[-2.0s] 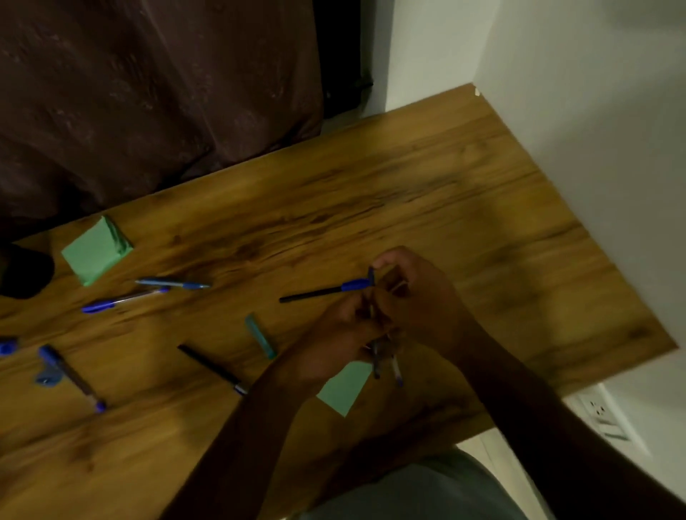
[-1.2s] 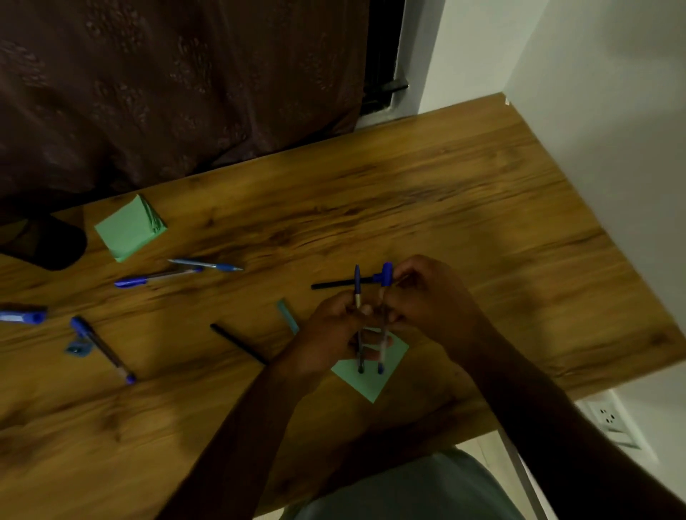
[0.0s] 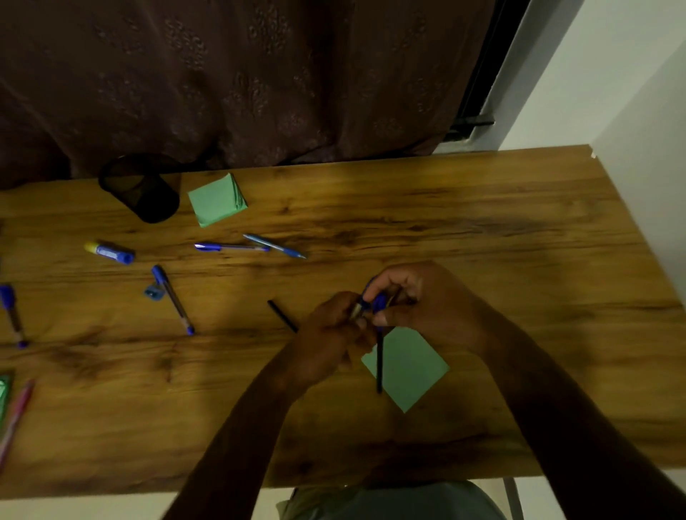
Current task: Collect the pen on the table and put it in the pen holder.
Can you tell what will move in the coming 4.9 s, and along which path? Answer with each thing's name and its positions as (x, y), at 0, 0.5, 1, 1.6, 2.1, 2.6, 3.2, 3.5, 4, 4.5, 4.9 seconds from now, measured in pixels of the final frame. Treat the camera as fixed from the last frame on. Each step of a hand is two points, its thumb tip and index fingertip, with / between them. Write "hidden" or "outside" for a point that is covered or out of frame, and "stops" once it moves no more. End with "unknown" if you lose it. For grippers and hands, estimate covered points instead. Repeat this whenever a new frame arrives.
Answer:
slim blue and white pen: (355, 314) (269, 332) (240, 342) (277, 337) (250, 359) (159, 399) (140, 361) (172, 327) (115, 221) (95, 134) (106, 152)
clear pen with blue cap: (362, 308) (273, 332) (242, 340) (281, 331) (248, 355) (145, 395) (123, 358) (161, 323) hidden hidden hidden
black pen with blue cap: (379, 343) (279, 356) (256, 352) (289, 342) (263, 366) (178, 398) (157, 360) (191, 332) hidden hidden hidden
black pen with translucent cap: (287, 319) (287, 319) (284, 328) (287, 360) (253, 378) (144, 411) (116, 371) (161, 333) hidden hidden hidden
clear pen with blue cap: (174, 300) (174, 300) (174, 300) (174, 300) (174, 300) (174, 300) (157, 328) (182, 334) (123, 225) (105, 130) (125, 158)
left hand: (363, 319)/(374, 312) (277, 333)/(290, 324) (254, 343)/(253, 320) (287, 340)/(293, 317) (257, 356)/(267, 340) (159, 392)/(163, 371) (136, 354)/(155, 342) (176, 324)/(189, 314) (101, 215)/(132, 208) (94, 139)/(100, 131) (117, 163)/(113, 133)
right hand: (375, 321)/(366, 301) (336, 306)/(344, 293) (300, 352)/(299, 330) (291, 334)/(285, 309) (255, 346)/(256, 313) (170, 319)/(185, 304) (171, 353)/(164, 347) (183, 350)/(182, 350) (122, 248)/(114, 245) (109, 143)/(110, 149) (132, 170)/(122, 165)

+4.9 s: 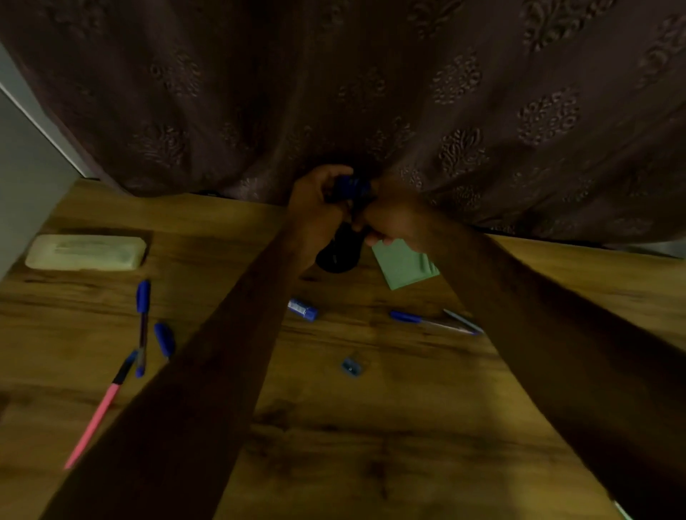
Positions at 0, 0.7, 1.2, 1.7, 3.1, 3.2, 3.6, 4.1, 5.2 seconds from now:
slim blue and white pen: (335, 194) (329, 222) stops
clear pen with blue cap: (433, 323) (433, 323) (431, 328) (454, 333) (262, 424) (225, 429) (106, 459) (95, 464) (144, 477)
light blue pen: (467, 323) (480, 324) (485, 322) (522, 320) (285, 390) (254, 393) (142, 423) (135, 425) (177, 456)
translucent dark pink pen: outside outside outside outside outside outside outside outside (129, 465)
left hand: (343, 209)/(347, 175) (425, 353)/(434, 332) (431, 328)/(434, 305) (458, 339)/(460, 327) (264, 397)/(269, 372) (229, 405)/(240, 377) (97, 433)/(122, 428) (88, 425)/(117, 414) (158, 454)/(169, 425)
right hand: (358, 220)/(353, 213) (500, 349)/(499, 335) (503, 337)/(499, 328) (536, 324)/(539, 315) (245, 382)/(258, 366) (205, 385)/(223, 372) (183, 407)/(203, 404) (201, 485)/(214, 489) (95, 399)/(126, 411)

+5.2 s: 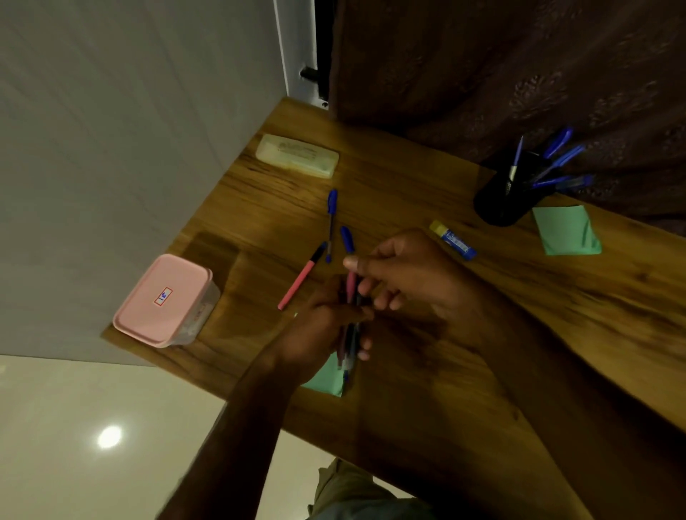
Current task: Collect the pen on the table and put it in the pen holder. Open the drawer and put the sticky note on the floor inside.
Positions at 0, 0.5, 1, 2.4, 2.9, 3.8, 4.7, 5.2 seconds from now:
clear pen with blue cap: (349, 327) hidden hidden (464, 217) (557, 121) hidden hidden hidden
light blue pen: (354, 327) (288, 264) hidden (475, 200) (569, 118) hidden hidden hidden
translucent dark pink pen: (347, 313) (283, 260) (285, 256) (466, 196) (567, 110) hidden hidden hidden
bright pink pen with black cap: (302, 276) (302, 276) (294, 284) (476, 201) (577, 110) (540, 186) stops
clear pen with blue cap: (350, 251) (355, 257) (333, 224) (497, 204) (590, 112) hidden hidden hidden
clear pen with blue cap: (330, 225) (330, 225) (335, 218) (486, 201) (582, 108) hidden hidden hidden
left hand: (372, 311)/(376, 296) (302, 265)/(296, 270) (297, 258)/(293, 268) (484, 204)/(484, 203) (582, 124)/(578, 95) (530, 156)/(545, 127) (501, 278)/(525, 247) (491, 412)/(515, 371)
right hand: (346, 255)/(355, 273) (352, 270)/(358, 263) (333, 230)/(335, 226) (486, 211)/(480, 199) (579, 127)/(579, 110) (592, 163)/(592, 137) (561, 312)/(591, 257) (551, 446)/(580, 374)

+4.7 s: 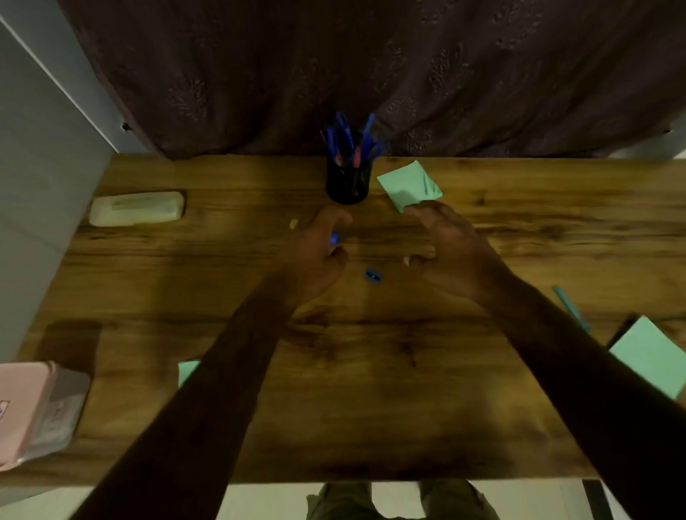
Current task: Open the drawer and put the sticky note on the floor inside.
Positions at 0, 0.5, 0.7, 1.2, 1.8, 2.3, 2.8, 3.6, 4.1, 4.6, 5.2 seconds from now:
wooden drawer: hidden (302, 436) (302, 436) (302, 436) (302, 436) (305, 405) (315, 426) (315, 462) (292, 421) (287, 389) (287, 389)
left hand: (344, 250)/(351, 216) (360, 373)/(366, 328) (365, 439)/(362, 382) outside/(320, 493) (240, 507)/(242, 510) (229, 467)/(223, 463) outside outside outside outside outside
right hand: (404, 259)/(409, 203) (419, 379)/(418, 306) (423, 454)/(418, 375) outside/(360, 494) outside/(329, 502) (352, 466)/(357, 460) outside/(360, 519) outside outside outside outside

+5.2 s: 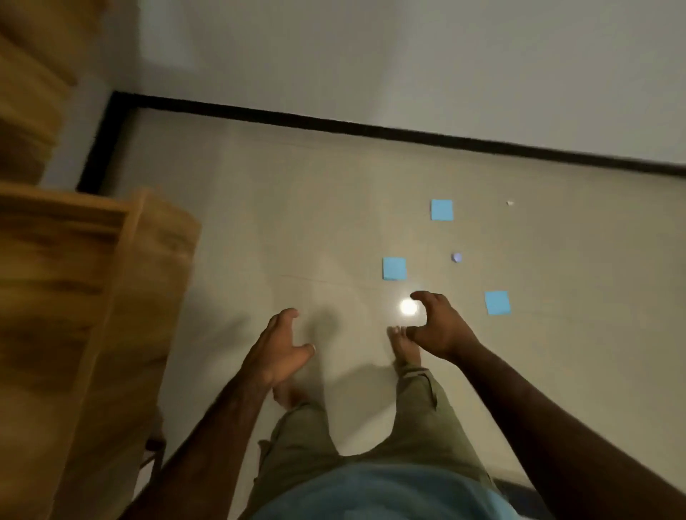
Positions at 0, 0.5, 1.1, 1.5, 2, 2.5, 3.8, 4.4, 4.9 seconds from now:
blue sticky note pad: (394, 268) (394, 268) (394, 268) (397, 267) (392, 270) (417, 276) (165, 312) (22, 296) (93, 254)
blue sticky note pad: (497, 302) (497, 302) (497, 302) (495, 297) (497, 299) (502, 298) (231, 242) outside outside
left hand: (312, 343)/(298, 308) (437, 293)/(425, 265) (412, 274)/(408, 258) (402, 275)/(402, 252) (398, 277)/(395, 255) (422, 273)/(419, 266) (132, 299)/(112, 298) outside (72, 258)/(59, 259)
right hand: (407, 332)/(412, 299) (538, 315)/(541, 292) (490, 305)/(501, 295) (484, 301)/(503, 292) (485, 301)/(509, 296) (502, 298)/(518, 290) (248, 204)/(234, 205) outside outside

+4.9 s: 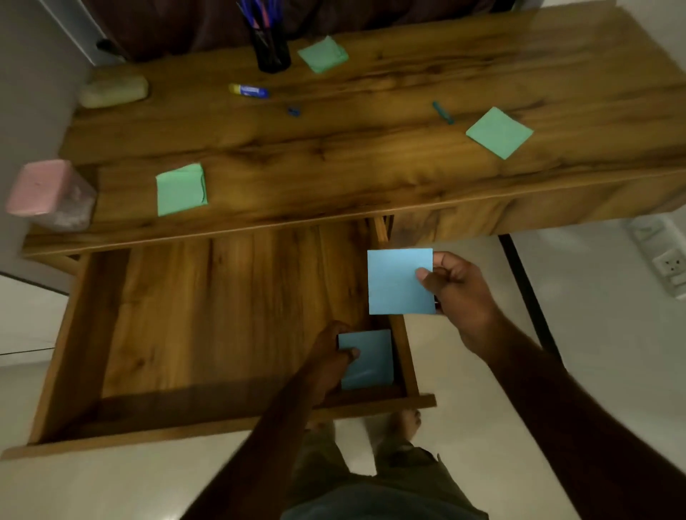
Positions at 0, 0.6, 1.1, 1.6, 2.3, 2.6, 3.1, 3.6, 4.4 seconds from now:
blue sticky note pad: (401, 281) (367, 278) (358, 289) (354, 300) (352, 307) (359, 309) (361, 309) (355, 308) (355, 308)
left hand: (358, 348)/(354, 333) (360, 351)/(356, 325) (323, 315)/(333, 311) (339, 306)/(342, 300) (343, 312)/(339, 303) (351, 323)/(345, 306) (351, 323)/(328, 290) (336, 313)/(318, 286) (425, 358)/(441, 303)
right hand: (419, 269)/(416, 257) (384, 265)/(383, 257) (374, 275)/(373, 267) (372, 286)/(369, 276) (401, 298)/(395, 286) (403, 299)/(394, 287) (404, 299)/(393, 288) (394, 281)/(381, 270) (453, 402)/(490, 369)

